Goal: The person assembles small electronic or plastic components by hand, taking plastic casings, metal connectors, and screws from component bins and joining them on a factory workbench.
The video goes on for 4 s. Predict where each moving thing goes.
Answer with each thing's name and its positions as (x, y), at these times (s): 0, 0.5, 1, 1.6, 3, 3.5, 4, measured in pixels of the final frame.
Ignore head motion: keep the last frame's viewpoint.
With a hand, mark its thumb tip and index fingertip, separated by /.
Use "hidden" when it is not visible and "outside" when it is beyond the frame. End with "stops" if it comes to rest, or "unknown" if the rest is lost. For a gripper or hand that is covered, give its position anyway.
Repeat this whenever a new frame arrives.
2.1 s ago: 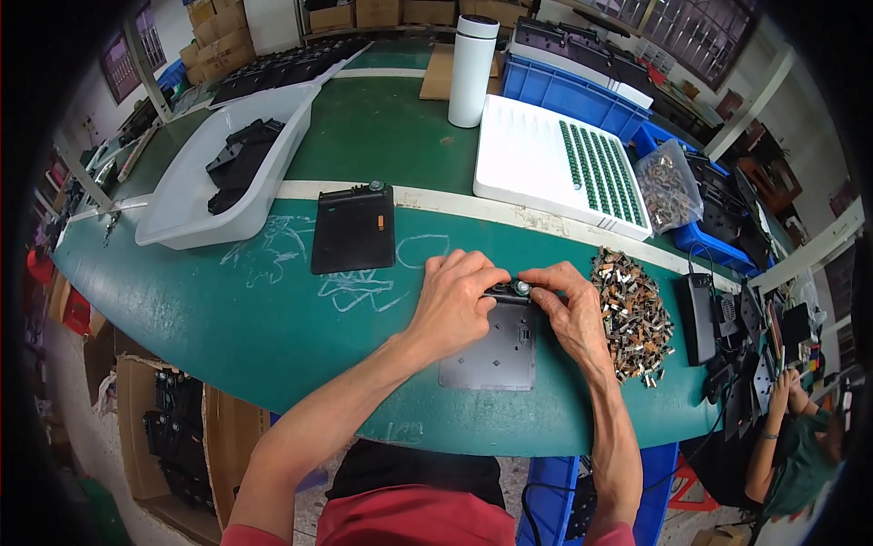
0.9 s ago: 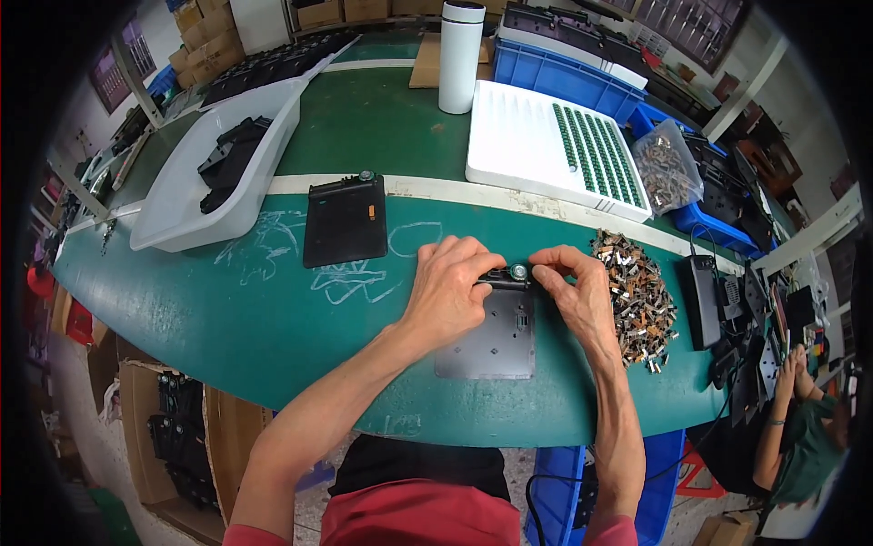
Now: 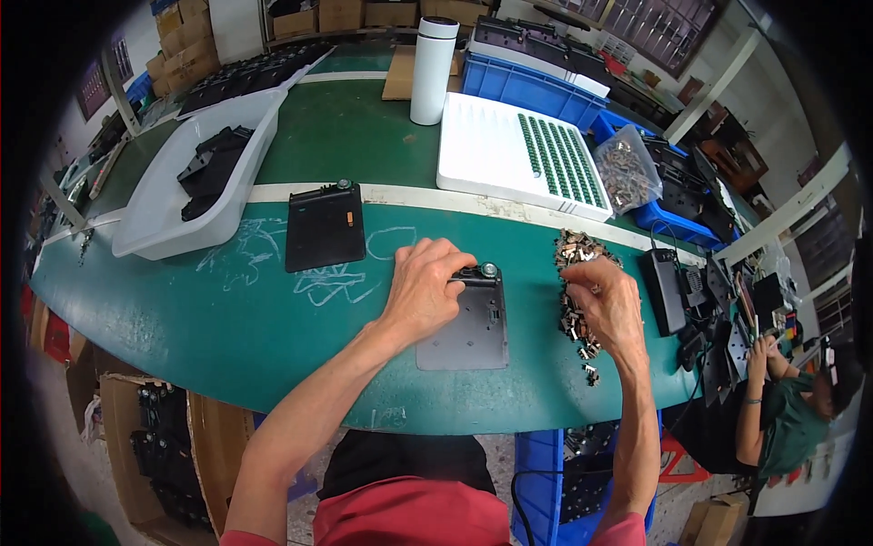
small copper and metal connector: hidden hidden hidden (527, 324) (511, 313) (499, 308) (495, 313)
right hand: (568, 292)/(566, 275) (565, 331)/(562, 323) (544, 317)/(540, 302) (531, 314)/(526, 308) (520, 312)/(511, 307) (511, 316)/(508, 309) (505, 323)/(507, 314)

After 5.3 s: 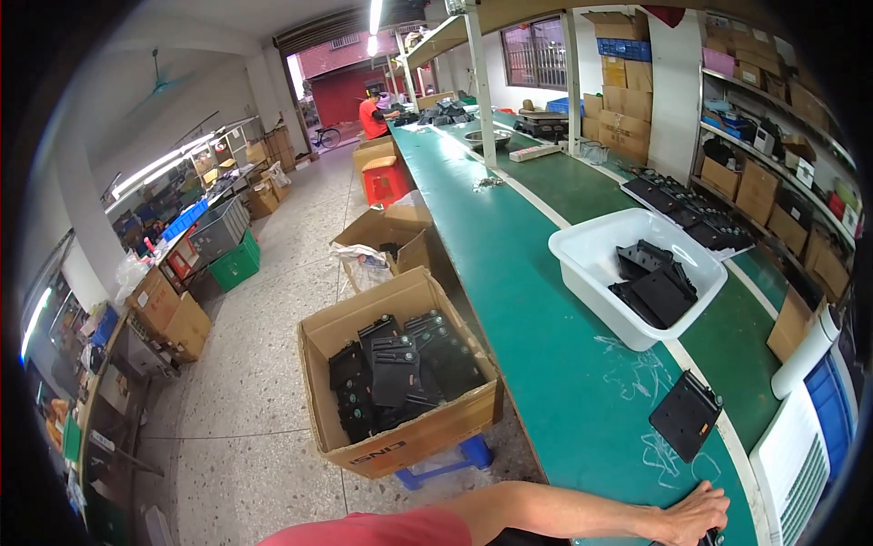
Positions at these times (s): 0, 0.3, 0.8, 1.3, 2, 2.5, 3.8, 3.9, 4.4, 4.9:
black plastic casing: (708, 539) (709, 538) outside outside hidden hidden outside outside outside outside

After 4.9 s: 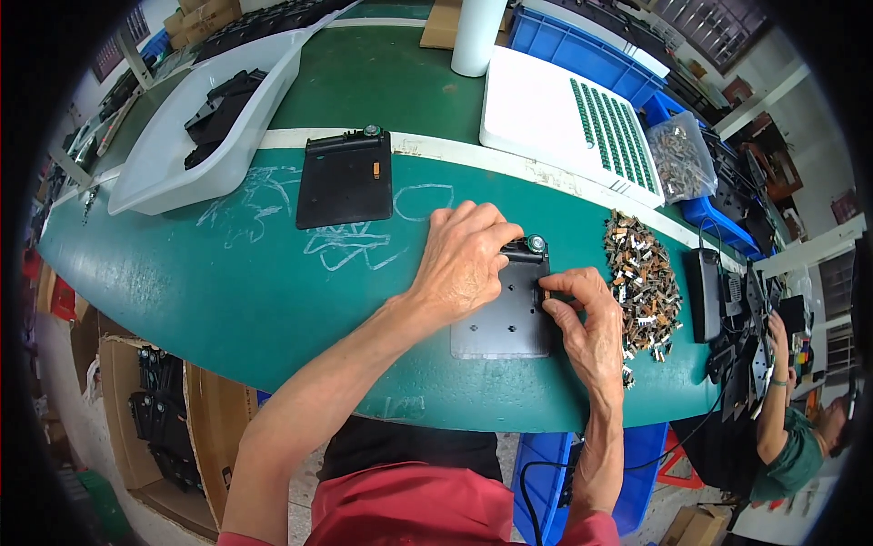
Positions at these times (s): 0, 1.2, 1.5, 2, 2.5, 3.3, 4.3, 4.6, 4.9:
black plastic casing: (505, 303) (506, 305) (505, 305) (504, 302) (506, 294) (333, 202) stops
black plastic casing: hidden hidden hidden hidden (200, 122) (200, 122) (200, 122) (230, 125) (234, 126)
small copper and metal connector: (546, 295) (543, 294) (543, 296) (540, 294) (540, 283) (363, 186) (371, 191) stops
left hand: (493, 260)/(513, 237) (496, 259)/(514, 238) (496, 260)/(514, 239) (492, 255)/(512, 233) (492, 243)/(507, 216) (321, 168)/(330, 138) (224, 115)/(226, 83) (231, 145)/(217, 128) (235, 151)/(220, 139)
right hand: (552, 305)/(549, 286) (549, 308)/(547, 288) (549, 307)/(548, 291) (551, 305)/(553, 284) (579, 284)/(578, 272) (559, 285)/(558, 272) (560, 292)/(557, 282) stops

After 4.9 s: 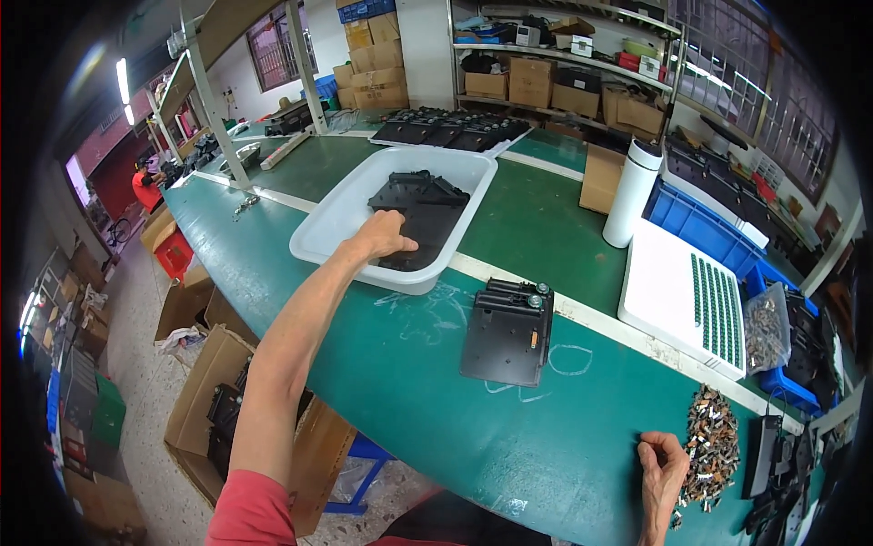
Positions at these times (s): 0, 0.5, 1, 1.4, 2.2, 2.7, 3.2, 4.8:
black plastic casing: (423, 232) (421, 234) (415, 226) (439, 177) (628, 451) (606, 458) (604, 462) (602, 465)
round green and silver component: hidden hidden hidden hidden hidden hidden (694, 316) (643, 425)
left hand: (413, 250)/(399, 230) (409, 254)/(386, 249) (396, 222)/(386, 220) (397, 174)/(410, 178) (591, 382)/(599, 377) (616, 432)/(629, 411) (615, 438)/(629, 415) (612, 437)/(626, 419)
right hand: (645, 448)/(645, 439) (645, 447)/(646, 440) (645, 445)/(645, 439) (639, 443)/(643, 427) (652, 442)/(661, 419) (648, 437)/(658, 424) (701, 322)/(698, 312) (646, 432)/(644, 419)

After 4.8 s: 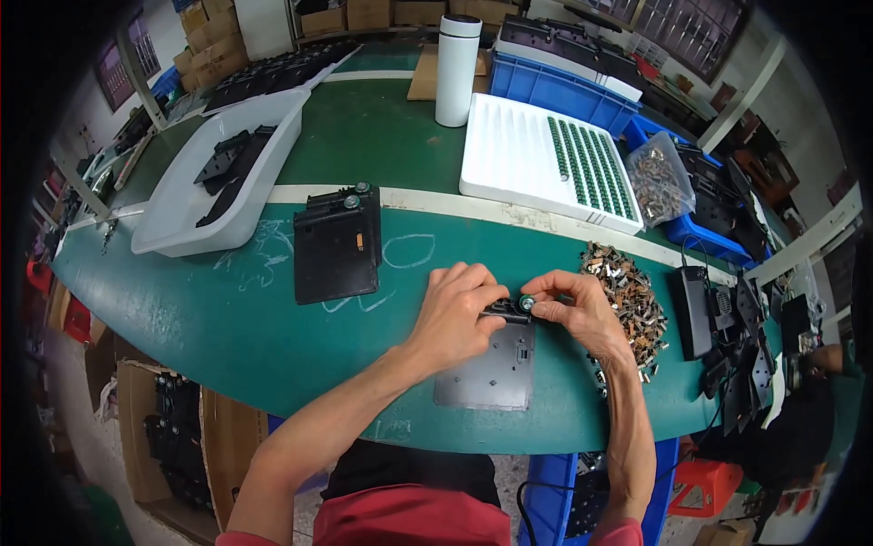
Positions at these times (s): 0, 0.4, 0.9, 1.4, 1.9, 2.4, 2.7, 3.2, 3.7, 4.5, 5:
right hand: (533, 309)/(526, 295) (524, 315)/(523, 298) (531, 312)/(525, 297) (533, 313)/(531, 297) (532, 311)/(531, 299) (533, 311)/(527, 296) (530, 315)/(520, 297) (528, 314)/(520, 297) (526, 313)/(520, 298) (587, 286)/(581, 270) (588, 280)/(584, 265)

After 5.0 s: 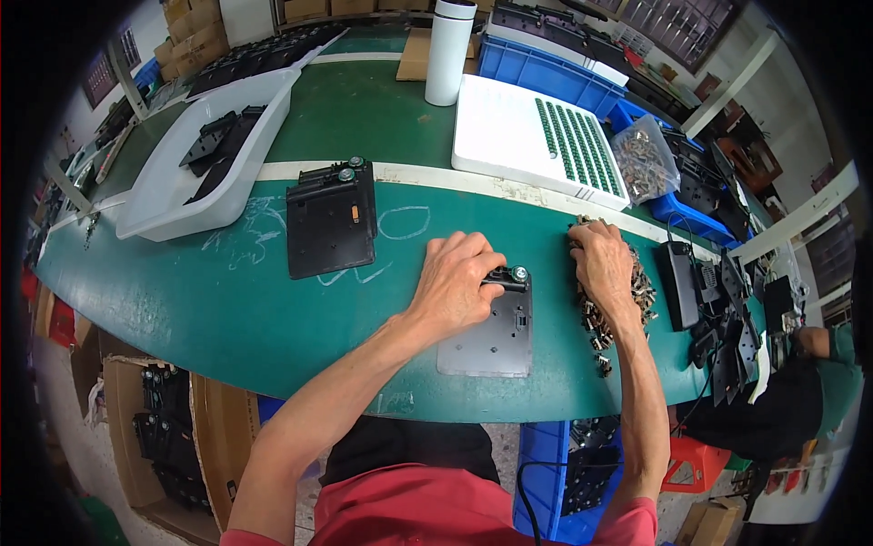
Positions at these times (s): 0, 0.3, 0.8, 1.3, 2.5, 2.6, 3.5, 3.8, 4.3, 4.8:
right hand: (578, 254)/(574, 239) (569, 268)/(564, 258) (559, 273)/(555, 262) (521, 279)/(522, 265) (532, 330)/(525, 308) (531, 332)/(524, 312) (528, 327)/(532, 320) (521, 326)/(531, 322) (534, 335)/(533, 322) (529, 328)/(533, 324)

